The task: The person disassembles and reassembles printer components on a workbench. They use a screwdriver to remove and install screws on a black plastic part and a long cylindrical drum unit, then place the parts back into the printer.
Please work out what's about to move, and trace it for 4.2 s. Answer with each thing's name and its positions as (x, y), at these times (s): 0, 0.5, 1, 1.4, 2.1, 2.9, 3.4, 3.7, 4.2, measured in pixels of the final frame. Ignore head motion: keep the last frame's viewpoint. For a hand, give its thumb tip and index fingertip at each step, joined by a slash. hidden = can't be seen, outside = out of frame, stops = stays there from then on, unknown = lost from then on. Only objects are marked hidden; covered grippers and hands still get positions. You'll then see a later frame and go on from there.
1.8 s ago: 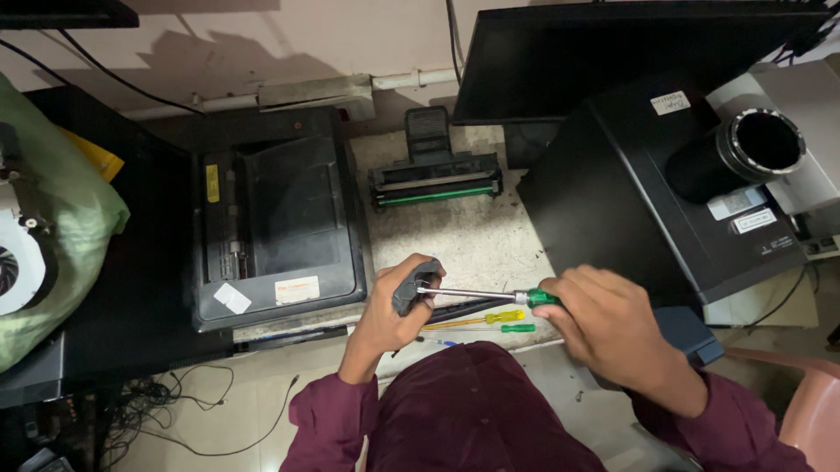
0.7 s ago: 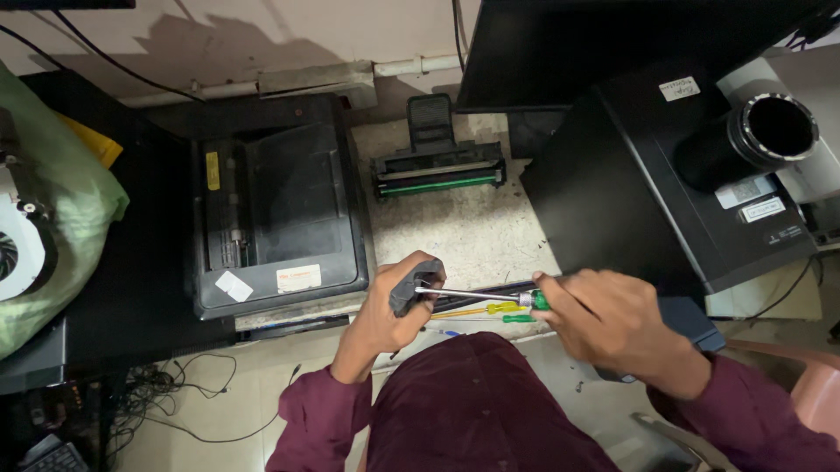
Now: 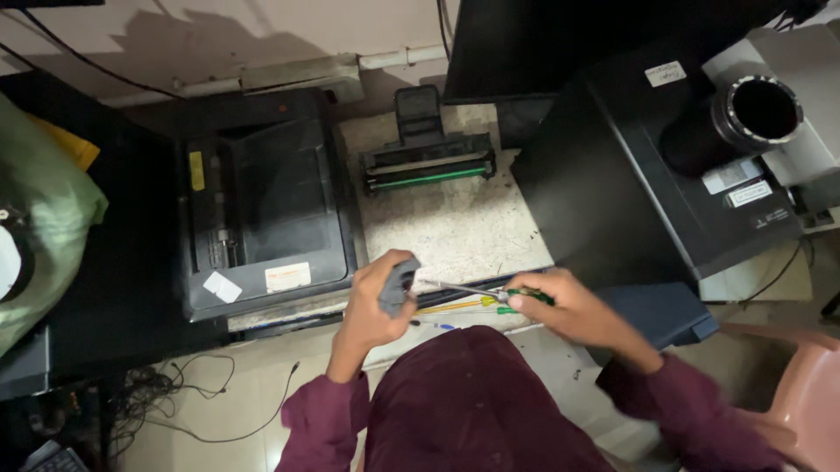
large green-handled screwdriver: (493, 294) (524, 248) (520, 238) (516, 248) stops
long black toner section with silver roller: (398, 286) (378, 298) (377, 297) (371, 288) (383, 273) (464, 276) (509, 271) (521, 279) (522, 273)
black drum unit with green roller and handle: (428, 161) (428, 161) (428, 161) (428, 161) (428, 161) (428, 161) (431, 166) (430, 171) (435, 181)
left hand: (409, 294)/(411, 263) (392, 304)/(395, 280) (389, 304)/(393, 280) (338, 276)/(346, 243) (313, 260)/(322, 229) (427, 299)/(434, 268) (411, 194)/(400, 154) (402, 177)/(404, 151) (405, 197)/(406, 164)
right hand: (514, 303)/(511, 305) (529, 271)/(535, 256) (523, 259)/(526, 251) (494, 266)/(504, 249) (473, 318)/(470, 275) (533, 321)/(526, 296) (566, 327)/(561, 312) (578, 338)/(573, 321) (581, 336)/(575, 320)

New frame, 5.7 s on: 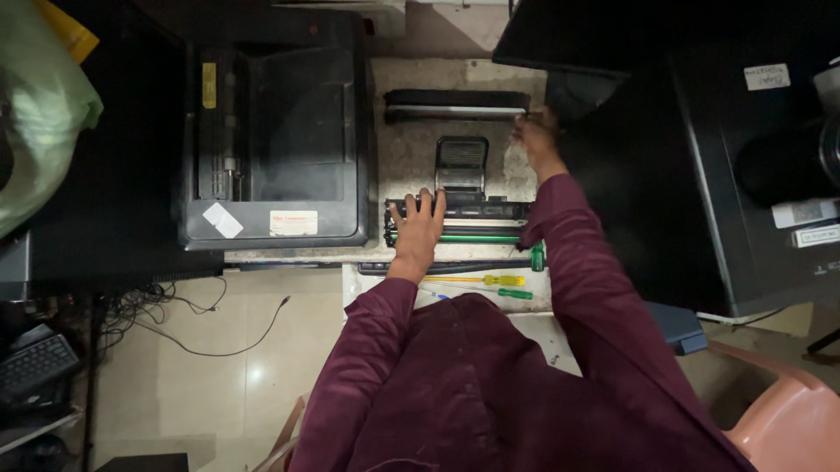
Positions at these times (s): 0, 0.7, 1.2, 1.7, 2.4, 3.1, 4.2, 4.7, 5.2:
black drum unit with green roller and handle: (459, 220) (459, 221) (463, 215) (464, 217) (462, 222) (461, 229) (441, 237) stops
left hand: (422, 242)/(437, 189) (424, 240)/(437, 186) (432, 242)/(441, 181) (430, 234)/(441, 182) (431, 243)/(439, 188) (460, 268)/(472, 204) (464, 264)/(460, 213) stops
right hand: (513, 110)/(525, 105) (527, 144)/(531, 135) (564, 239)/(566, 234) (532, 272)/(532, 268) (526, 249)/(545, 230) (490, 283)/(528, 227) (549, 236)/(546, 230) (549, 236)/(548, 227) (547, 255)/(544, 247)

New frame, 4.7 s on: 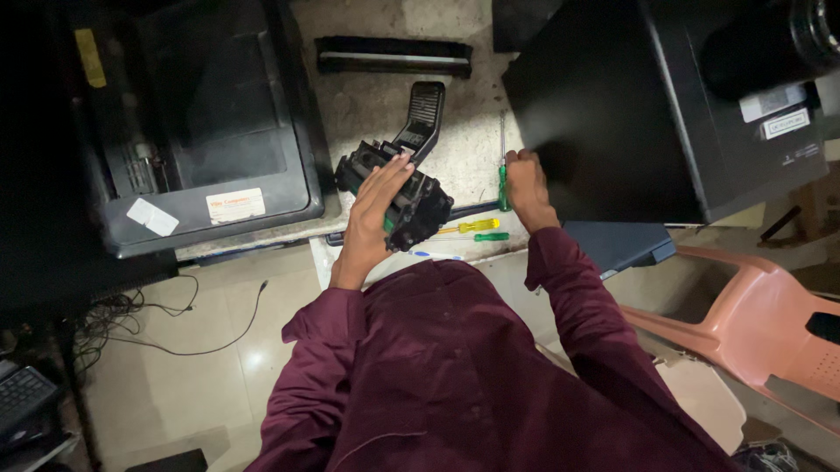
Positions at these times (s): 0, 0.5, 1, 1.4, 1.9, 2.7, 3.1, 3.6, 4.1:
black drum unit with green roller and handle: (395, 194) (392, 191) (395, 194) (393, 191) (392, 191) (391, 189) (389, 187) (379, 185) (376, 183)
left hand: (426, 218)/(411, 165) (422, 217)/(407, 163) (424, 217)/(409, 164) (423, 216)/(406, 161) (423, 214)/(408, 159) (418, 208)/(404, 154) (416, 205)/(401, 153) (402, 203)/(388, 156) (400, 201)/(383, 151)
right hand: (514, 172)/(512, 163) (514, 192)/(511, 184) (520, 186)/(514, 179) (516, 187)/(515, 181) (512, 189)/(512, 165) (510, 179)/(509, 178) (492, 128)/(502, 117) (475, 89)/(473, 87) (486, 121)/(491, 101)

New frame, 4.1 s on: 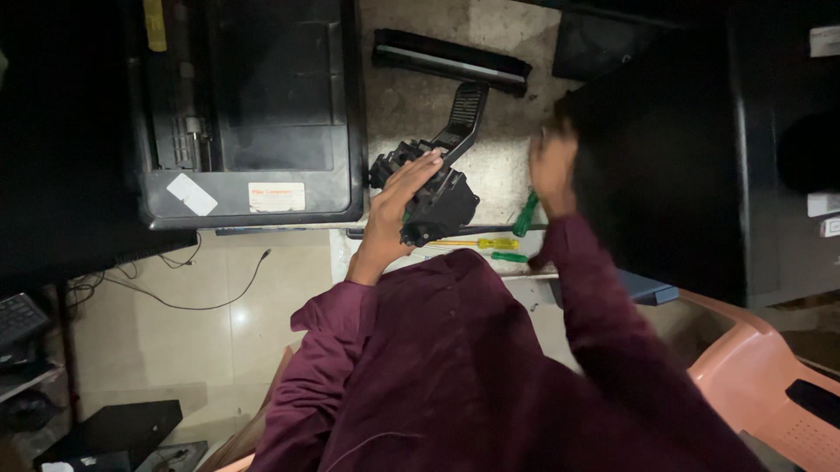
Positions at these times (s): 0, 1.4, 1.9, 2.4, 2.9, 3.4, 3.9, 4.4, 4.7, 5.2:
large green-handled screwdriver: (533, 197) (567, 286) (567, 278) (567, 284) (530, 281) (517, 284) (515, 292) (520, 269) stops
right hand: (536, 134)/(545, 115) (618, 295)/(651, 297) (617, 291)/(652, 296) (593, 299)/(633, 303) (531, 319)/(592, 309) (518, 340)/(563, 308) (544, 354)/(541, 339) (550, 318)/(568, 299) (531, 325)/(576, 281) (543, 327)/(580, 281)

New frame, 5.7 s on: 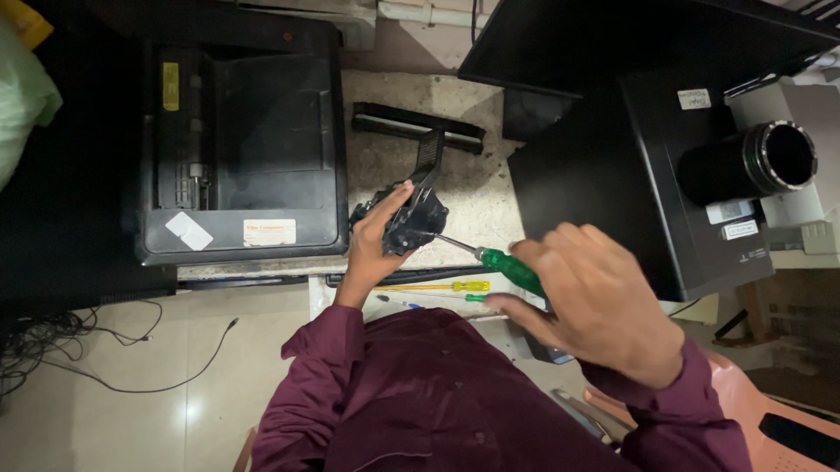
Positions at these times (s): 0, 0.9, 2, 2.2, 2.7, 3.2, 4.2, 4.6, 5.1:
large green-handled screwdriver: (484, 254) (482, 259) (491, 258) (485, 258) (489, 255) (499, 249) (540, 214) (508, 228) (506, 229)
right hand: (509, 307)/(532, 272) (507, 304)/(531, 268) (502, 292)/(532, 261) (519, 298)/(532, 272) (514, 299)/(540, 266) (532, 275)/(549, 253) (570, 229)/(588, 220) (513, 253)/(525, 247) (523, 250)/(529, 239)

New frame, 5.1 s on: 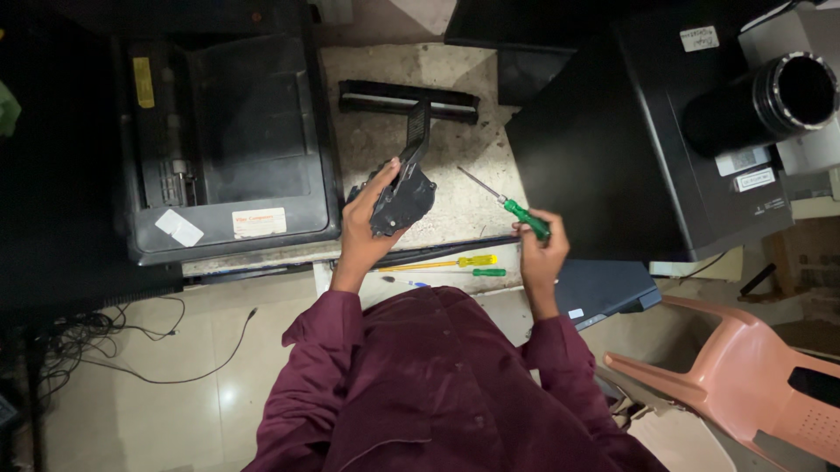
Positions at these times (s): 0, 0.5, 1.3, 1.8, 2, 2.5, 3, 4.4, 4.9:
large green-handled screwdriver: (507, 203) (491, 262) (439, 265) (403, 260) (385, 257) (381, 259) (376, 289) (373, 291) (376, 273)
right hand: (526, 224)/(531, 212) (527, 271)/(561, 260) (458, 296)/(487, 272) (377, 286)/(392, 276) (376, 293)/(422, 264) (413, 302)/(399, 298) (399, 321)/(390, 318) (381, 334)/(366, 318) (375, 316)/(392, 301)

